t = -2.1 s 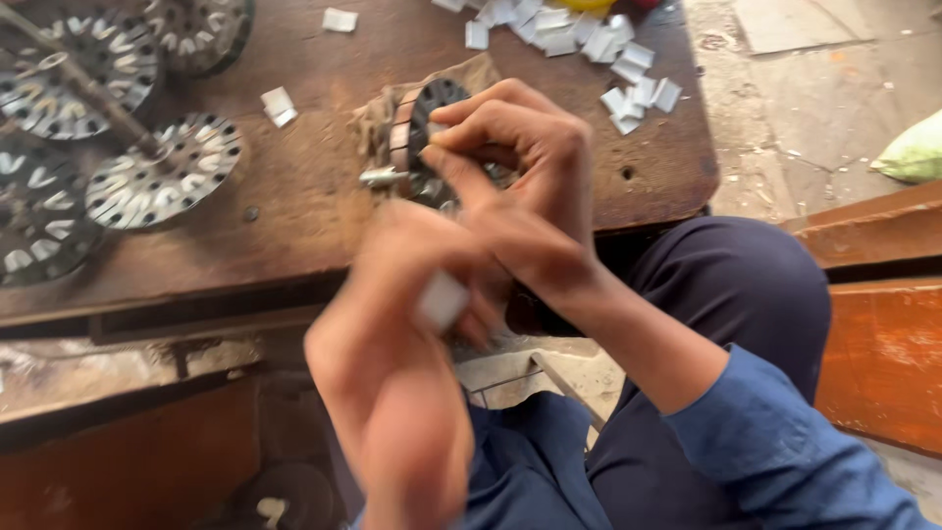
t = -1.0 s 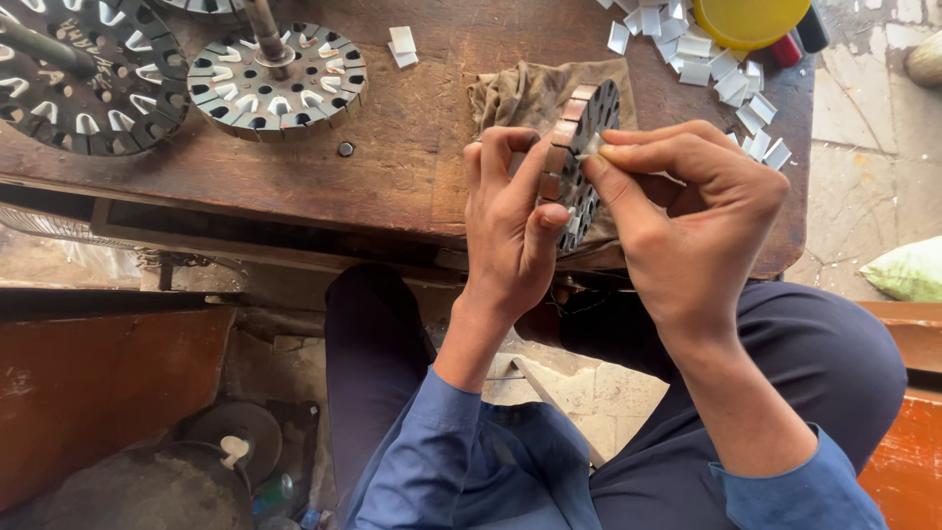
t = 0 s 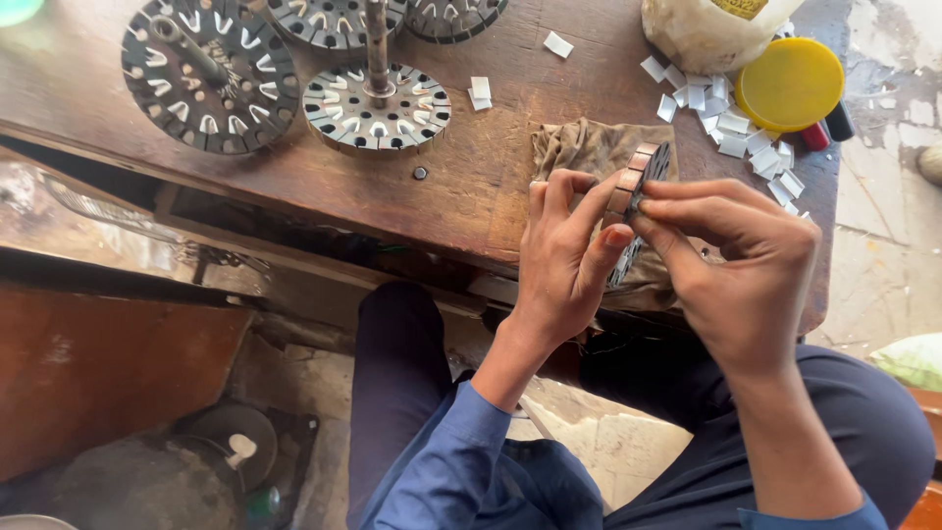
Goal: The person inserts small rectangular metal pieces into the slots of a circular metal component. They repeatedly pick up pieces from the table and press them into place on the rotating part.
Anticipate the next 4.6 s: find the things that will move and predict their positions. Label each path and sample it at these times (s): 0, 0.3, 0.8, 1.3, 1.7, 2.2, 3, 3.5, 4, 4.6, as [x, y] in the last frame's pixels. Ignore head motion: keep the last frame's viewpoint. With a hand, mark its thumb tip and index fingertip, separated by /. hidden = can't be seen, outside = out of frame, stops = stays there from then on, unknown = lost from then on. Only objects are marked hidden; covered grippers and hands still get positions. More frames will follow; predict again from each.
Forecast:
slotted metal stator disc with shaft: [633, 211] [641, 208] [634, 217] [668, 189] [668, 189] [668, 189] [629, 206] stops
small white rectangular insert: [648, 198] [645, 199] [638, 202] [630, 206] [661, 210] [643, 218] [658, 206] [638, 186] [624, 205] [633, 194]
left hand: [629, 229]/[628, 164] [642, 236]/[593, 149] [562, 207]/[600, 187] [613, 216]/[579, 150] [639, 224]/[639, 202] [614, 226]/[623, 212] [662, 310]/[631, 176] [653, 307]/[622, 168] [649, 311]/[613, 169] [649, 301]/[616, 168]
right hand: [648, 214]/[648, 198] [664, 202]/[684, 188] [700, 198]/[714, 179] [636, 225]/[663, 186] [670, 227]/[679, 218] [646, 245]/[651, 231] [671, 219]/[675, 207] [644, 201]/[650, 188] [635, 218]/[635, 209] [637, 211]/[641, 198]

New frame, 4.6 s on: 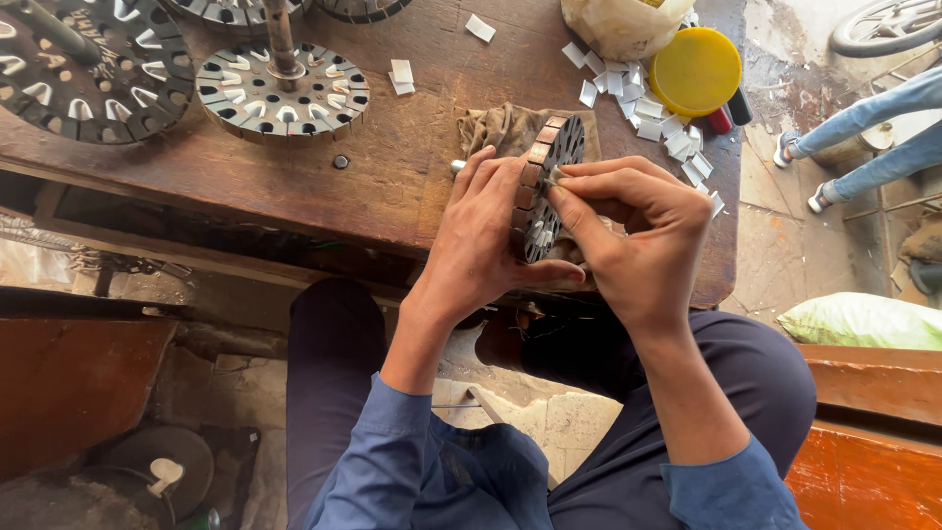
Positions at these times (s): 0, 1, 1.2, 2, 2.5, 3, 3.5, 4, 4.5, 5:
slotted metal stator disc with shaft: [546, 188] [541, 187] [542, 187] [544, 186] [549, 187] [540, 190] [530, 183] [555, 189] [550, 184] [673, 169]
left hand: [579, 279]/[539, 152] [577, 276]/[532, 147] [575, 278]/[531, 149] [577, 271]/[532, 156] [575, 271]/[533, 161] [556, 265]/[530, 141] [576, 269]/[513, 127] [574, 259]/[555, 144] [567, 232]/[545, 139] [544, 212]/[562, 81]
right hand: [559, 192]/[561, 179] [553, 189]/[552, 174] [549, 190]/[549, 175] [570, 182]/[582, 167] [573, 178]/[584, 170] [551, 198]/[563, 197] [499, 246]/[558, 176] [549, 248]/[652, 196] [542, 244]/[644, 199] [505, 258]/[589, 188]

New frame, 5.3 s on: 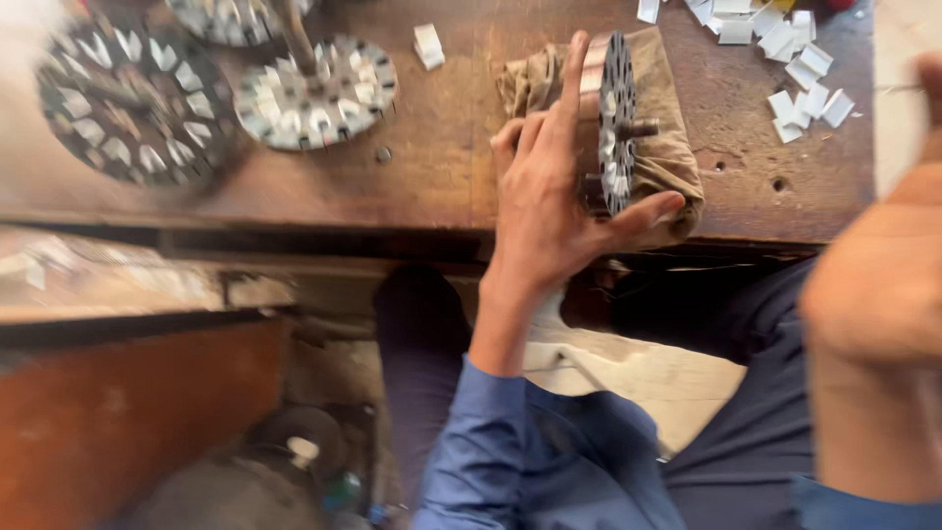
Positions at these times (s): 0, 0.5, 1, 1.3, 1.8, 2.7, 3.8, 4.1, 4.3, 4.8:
slotted metal stator disc with shaft: [608, 125] [608, 123] [619, 163] [621, 117] [599, 118] [627, 98] [663, 97] [663, 97] [663, 97] [647, 119]
small white rectangular insert: hidden hidden hidden hidden hidden [704, 15] [645, 139] [662, 160] [675, 169] [774, 73]
left hand: [660, 223]/[546, 77] [671, 211]/[596, 117] [705, 214]/[611, 76] [704, 179]/[615, 74] [659, 199]/[600, 110] [675, 144]/outside [626, 157]/[625, 135] [634, 173]/[629, 171] [648, 178]/[632, 187] [688, 175]/[618, 89]
right hand: [660, 140]/outside [540, 193]/[547, 119] [578, 106]/[573, 48] [571, 135]/[558, 102] [717, 52]/[740, 14] [737, 19]/[745, 5] [692, 174]/[676, 155] [693, 211]/[690, 181] [697, 199]/[706, 181] [789, 83]/[791, 76]

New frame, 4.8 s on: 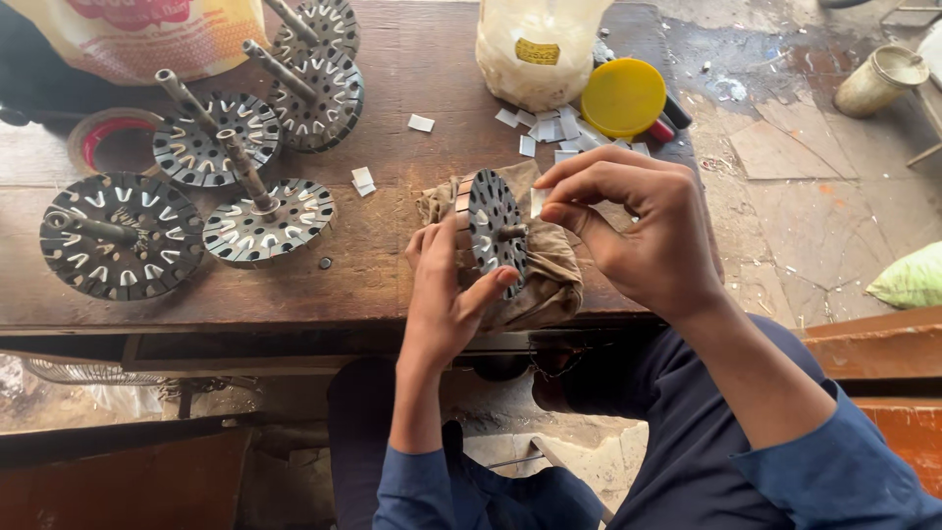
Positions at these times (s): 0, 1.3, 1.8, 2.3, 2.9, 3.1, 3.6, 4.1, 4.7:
slotted metal stator disc with shaft: [490, 233] [347, 219] [459, 208] [474, 228] [468, 232] [466, 234] stops
small white rectangular insert: [540, 203] hidden [546, 211] [488, 212] [463, 236] [459, 246] [461, 242] stops
left hand: [523, 271]/[474, 212] [342, 281]/[361, 296] [524, 275]/[417, 191] [525, 270]/[432, 177] [510, 283]/[430, 180] [508, 284]/[425, 180] [512, 283]/[426, 179] [507, 285]/[424, 179] [501, 283]/[423, 180]
right hand: [553, 208]/[549, 204] [501, 270]/[504, 275] [557, 213]/[553, 209] [495, 217]/[491, 214] [471, 244]/[467, 238] [475, 254]/[466, 248] [469, 247]/[459, 237] [476, 249]/[477, 240] [473, 254]/[467, 227]

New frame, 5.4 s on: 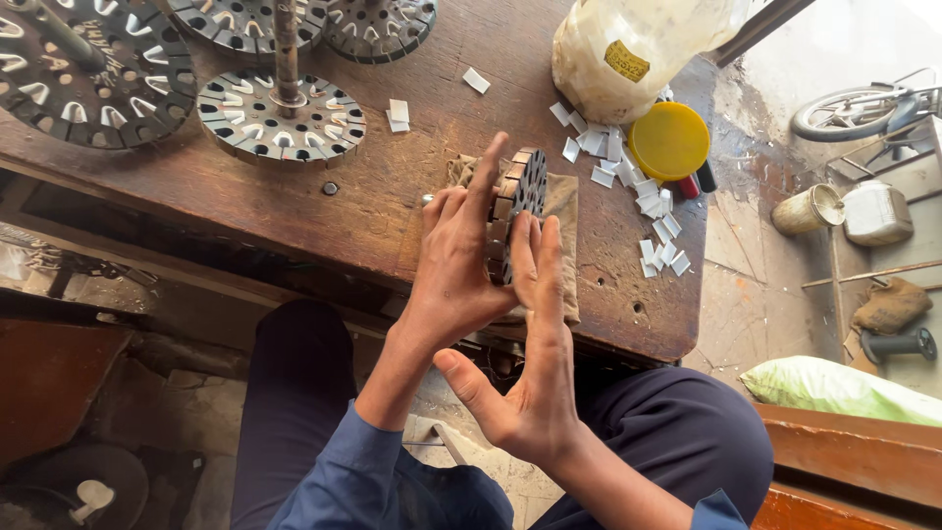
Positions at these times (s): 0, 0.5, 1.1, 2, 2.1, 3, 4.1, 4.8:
slotted metal stator disc with shaft: [518, 213] [517, 217] [529, 221] [515, 211] [515, 209] [507, 198] stops
small white rectangular insert: hidden hidden hidden hidden [674, 265] [561, 221] [536, 257] [563, 217]
left hand: [541, 266]/[498, 136] [544, 277]/[498, 143] [558, 286]/[519, 167] [568, 270]/[499, 166] [567, 260]/[491, 152] [539, 237]/[532, 208] [527, 258]/[518, 230] [537, 280]/[487, 158]
right hand: [449, 356]/[566, 226] [471, 337]/[589, 220] [489, 330]/[596, 227] [721, 395]/[663, 297] [677, 300]/[680, 265] [575, 236]/[571, 227] [557, 271]/[558, 266] [569, 239]/[577, 234]

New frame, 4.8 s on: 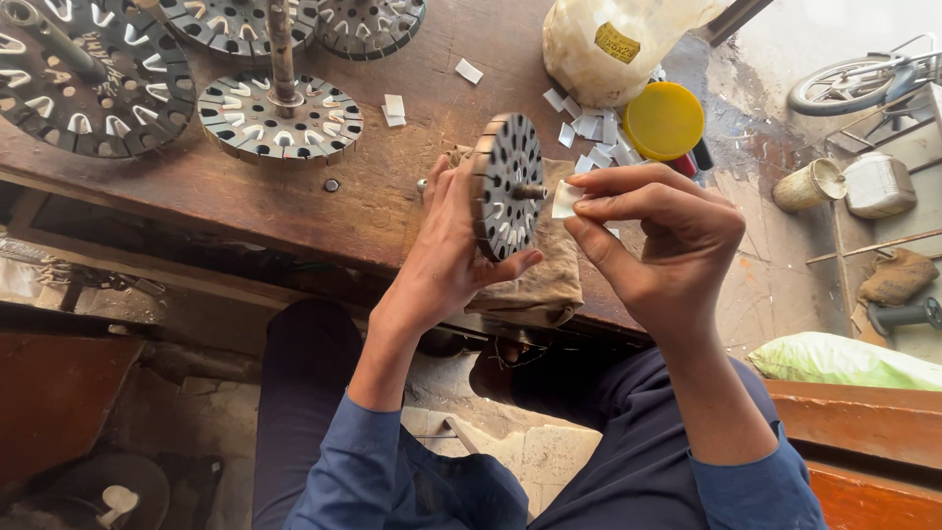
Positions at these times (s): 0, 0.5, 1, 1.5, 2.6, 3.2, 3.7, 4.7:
small white rectangular insert: [567, 200] [529, 196] [516, 196] [513, 202] hidden hidden hidden hidden
small white rectangular insert: hidden [683, 242] [683, 242] [683, 242] [683, 242] [683, 242] [670, 237] [649, 229]
left hand: [543, 265]/[490, 147] [533, 274]/[502, 132] [529, 283]/[499, 130] [527, 281]/[503, 128] [515, 279]/[500, 130] [536, 263]/[509, 116] [560, 255]/[498, 135] [540, 237]/[503, 152]
right hand: [575, 220]/[583, 214] [542, 205]/[541, 196] [520, 214]/[521, 201] [520, 216]/[519, 208] [498, 267]/[515, 209] [532, 262]/[563, 171] [617, 255]/[615, 228] [616, 243]/[628, 227]

